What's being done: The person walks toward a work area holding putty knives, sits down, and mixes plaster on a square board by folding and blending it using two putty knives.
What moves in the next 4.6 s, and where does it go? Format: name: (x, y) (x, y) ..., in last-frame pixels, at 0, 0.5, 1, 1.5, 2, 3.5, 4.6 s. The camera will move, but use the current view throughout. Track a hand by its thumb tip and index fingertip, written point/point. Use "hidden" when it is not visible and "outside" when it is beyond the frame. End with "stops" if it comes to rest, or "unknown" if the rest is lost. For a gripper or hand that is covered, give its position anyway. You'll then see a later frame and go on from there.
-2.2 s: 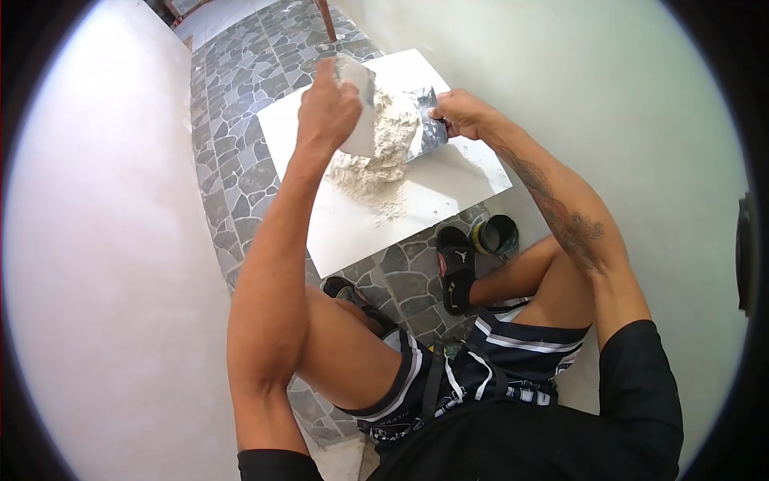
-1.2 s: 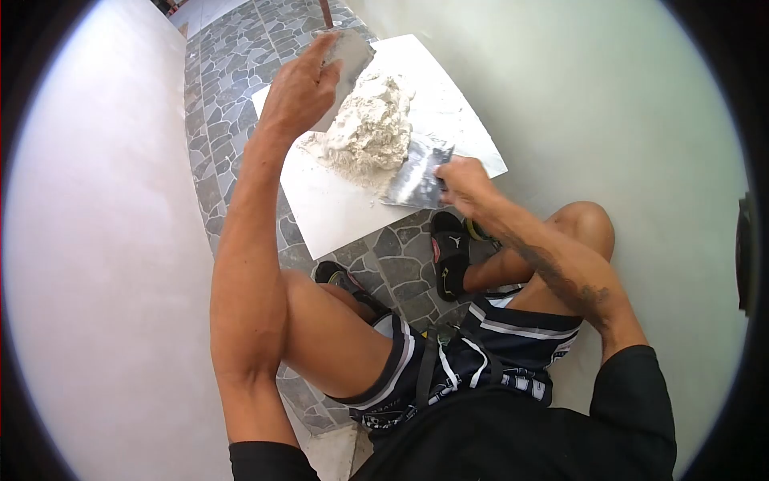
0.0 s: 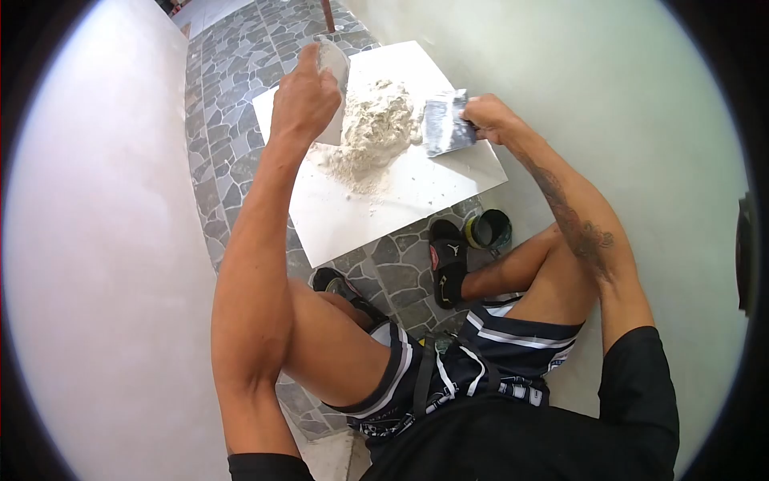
light steel putty knife: (334, 91) (381, 95) (336, 96) (342, 94) (362, 78) (358, 75) (351, 45)
dark steel putty knife: (448, 123) (410, 111) (449, 83) (421, 92) (393, 79) (383, 65) (383, 64)
mound of white plaster: (375, 132) (367, 158) (371, 134) (372, 129) (369, 139) (379, 114) (388, 97)
left hand: (330, 72)/(317, 48) (377, 79)/(362, 54) (329, 79)/(312, 59) (325, 73)/(301, 60) (354, 66)/(326, 52) (347, 66)/(318, 63) (360, 57)/(331, 32)
right hand: (458, 111)/(455, 112) (411, 97)/(405, 99) (458, 71)/(455, 73) (416, 77)/(412, 77) (397, 67)/(399, 72) (383, 48)/(383, 56) (392, 53)/(404, 61)

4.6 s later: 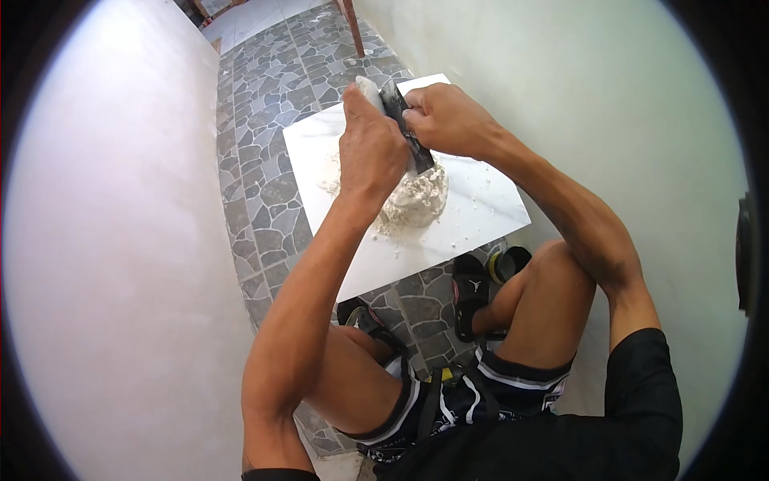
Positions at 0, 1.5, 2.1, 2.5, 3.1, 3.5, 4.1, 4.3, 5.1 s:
light steel putty knife: (375, 106) (376, 150) (349, 124) (379, 133) (349, 151) (350, 159) (357, 162) (339, 159) (372, 164)
dark steel putty knife: (406, 126) (406, 121) (402, 134) (398, 143) (433, 109) (385, 133) (388, 113) (417, 113) (415, 136)
left hand: (384, 120)/(356, 90) (343, 164)/(350, 157) (329, 135)/(328, 109) (363, 138)/(368, 115) (337, 132)/(334, 124) (321, 132)/(313, 133) (329, 135)/(327, 132) (309, 134)/(313, 133) (352, 139)/(365, 144)
right hand: (415, 116)/(427, 123) (456, 108)/(432, 101) (442, 117)/(419, 120) (442, 123)/(420, 121) (462, 102)/(454, 94) (422, 150)/(417, 138) (419, 125)/(413, 115) (435, 98)/(438, 99) (419, 111)/(416, 125)

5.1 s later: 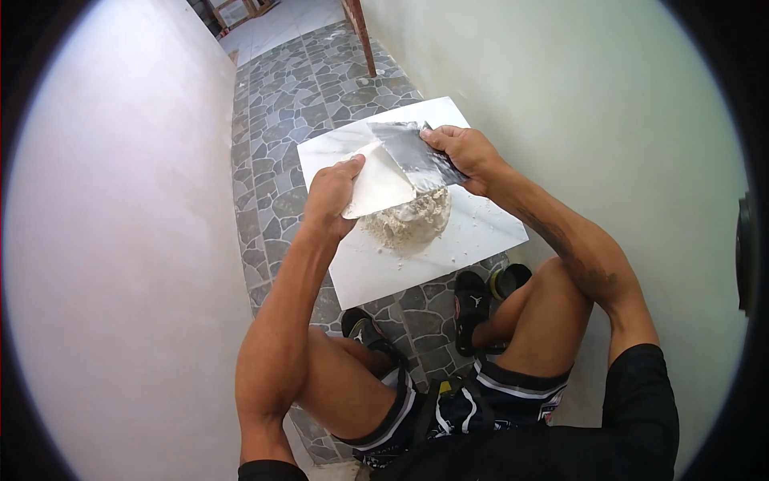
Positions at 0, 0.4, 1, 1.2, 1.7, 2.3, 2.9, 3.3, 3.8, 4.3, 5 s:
light steel putty knife: (379, 180) (354, 165) (349, 156) (376, 158) (351, 163) (361, 157) (347, 159) (362, 173) (346, 161) (387, 179) (335, 168)
dark steel putty knife: (418, 155) (443, 177) (438, 69) (418, 140) (406, 161) (433, 83) (436, 114) (392, 152) (457, 111) (425, 142) (397, 211)
mound of white plaster: (407, 209) (407, 209) (407, 209) (407, 209) (407, 209) (407, 209) (407, 209) (407, 209) (407, 209) (407, 209) (395, 185)
left hand: (361, 157)/(372, 161) (332, 150)/(344, 155) (328, 143)/(339, 147) (351, 142)/(361, 145) (331, 146)/(347, 148) (334, 143)/(348, 146) (325, 143)/(340, 148) (345, 147)/(360, 143) (323, 143)/(338, 144) (372, 149)/(384, 150) (311, 142)/(310, 149)
right hand: (423, 132)/(419, 144) (441, 145)/(440, 157) (458, 101)/(445, 95) (424, 152)/(395, 118) (436, 173)/(409, 150) (454, 124)/(443, 104) (469, 147)/(447, 120) (435, 168)/(399, 154) (487, 91)/(466, 94) (436, 117)/(421, 132) (437, 218)/(439, 208)

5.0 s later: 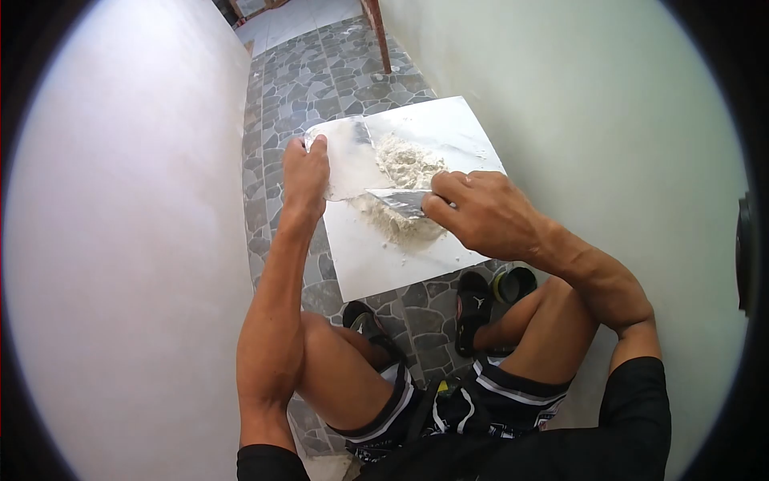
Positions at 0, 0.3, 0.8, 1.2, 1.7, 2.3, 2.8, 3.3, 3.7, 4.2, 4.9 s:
light steel putty knife: (345, 159) (341, 163) (354, 183) (345, 162) (388, 156) (313, 159) (289, 152) (265, 150) (265, 158) (288, 165) (395, 146)
dark steel putty knife: (402, 203) (393, 212) (390, 168) (421, 156) (441, 144) (473, 128) (408, 111) (338, 159) (344, 183) (381, 152) (423, 150)
mound of white plaster: (402, 178) (405, 176) (411, 196) (407, 191) (407, 191) (407, 191) (407, 191) (405, 194) (405, 192) (406, 193) (422, 208)
left hand: (322, 133)/(321, 140) (318, 138)/(314, 143) (337, 149)/(333, 153) (341, 139)/(336, 123) (384, 151)/(384, 133) (291, 130)/(287, 131) (256, 133)/(262, 136) (227, 135)/(233, 138) (226, 144)/(235, 144) (269, 146)/(267, 142) (393, 139)/(379, 129)
right hand: (442, 212)/(445, 203) (429, 221)/(430, 211) (427, 184)/(426, 179) (448, 161)/(446, 155) (467, 146)/(466, 144) (482, 120)/(474, 120) (412, 98)/(406, 98) (316, 158)/(309, 161) (337, 176)/(333, 181) (388, 136)/(384, 137) (422, 126)/(430, 129)

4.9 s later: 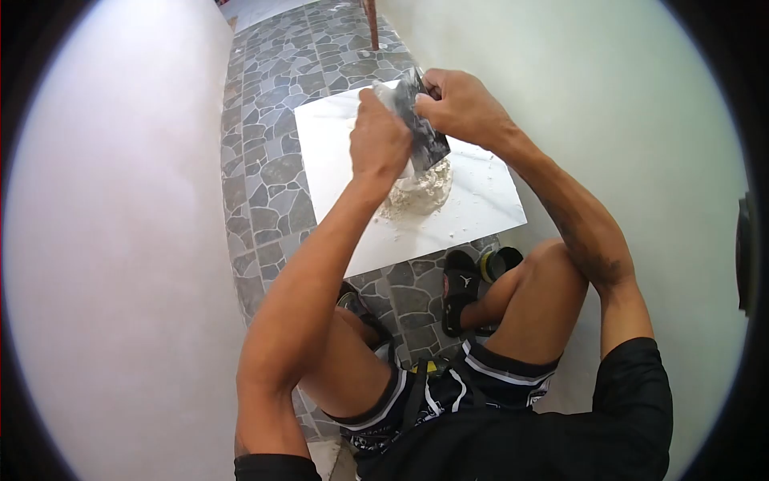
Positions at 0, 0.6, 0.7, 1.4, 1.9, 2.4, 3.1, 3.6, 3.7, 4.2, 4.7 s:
light steel putty knife: (392, 118) (331, 95) (323, 92) (315, 94) (366, 117) (401, 110) (403, 106) (443, 120) (446, 130) (415, 110) (412, 118)
dark steel putty knife: (423, 123) (417, 81) (398, 83) (389, 104) (430, 120) (439, 121) (464, 190) (455, 159) (451, 157) (473, 185) (409, 223)
mound of white plaster: (418, 183) (410, 149) (410, 149) (406, 153) (411, 168) (423, 182) (407, 169) (417, 179) (413, 186) (403, 176) (399, 176)
left hand: (390, 110)/(375, 100) (317, 81)/(317, 76) (311, 81)/(308, 72) (300, 76)/(299, 72) (355, 91)/(343, 85) (396, 99)/(381, 87) (404, 97)/(390, 75) (437, 125)/(431, 105) (442, 131)/(438, 111) (413, 113)/(407, 91) (403, 119)/(401, 97)
right hand: (424, 97)/(431, 101) (419, 68)/(414, 68) (398, 68)/(390, 68) (384, 90)/(374, 92) (430, 108)/(436, 113) (449, 107)/(449, 115) (473, 179)/(469, 178) (460, 148)/(456, 147) (456, 141)/(452, 141) (487, 175)/(482, 175) (422, 219)/(422, 214)

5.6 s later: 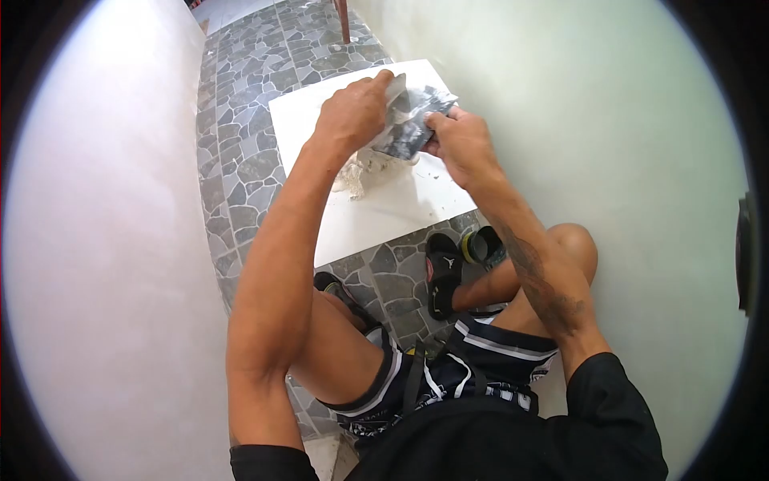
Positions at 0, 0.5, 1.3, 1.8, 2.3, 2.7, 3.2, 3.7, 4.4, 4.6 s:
light steel putty knife: (390, 96) (370, 76) (396, 86) (350, 90) (372, 95) (373, 82) (362, 92) (376, 108) (379, 88) (380, 91)
dark steel putty knife: (415, 123) (417, 171) (403, 122) (460, 133) (423, 117) (405, 109) (436, 191) (397, 145) (395, 217) (364, 208)
mound of white plaster: (367, 156) (374, 149) (369, 155) (380, 141) (380, 143) (376, 158) (372, 150) (367, 153) stops
left hand: (383, 98)/(385, 82) (370, 73)/(361, 52) (395, 94)/(389, 77) (348, 78)/(335, 66) (363, 74)/(346, 68) (370, 73)/(357, 65) (358, 80)/(349, 60) (378, 95)/(370, 72) (372, 90)/(368, 68) (371, 92)/(368, 70)
right hand: (426, 116)/(421, 116) (428, 164)/(425, 161) (414, 111)/(404, 111) (467, 119)/(464, 121) (419, 102)/(414, 105) (404, 94)/(398, 99) (449, 185)/(445, 182) (410, 133)/(406, 130) (409, 214)/(411, 208) (376, 209)/(381, 206)

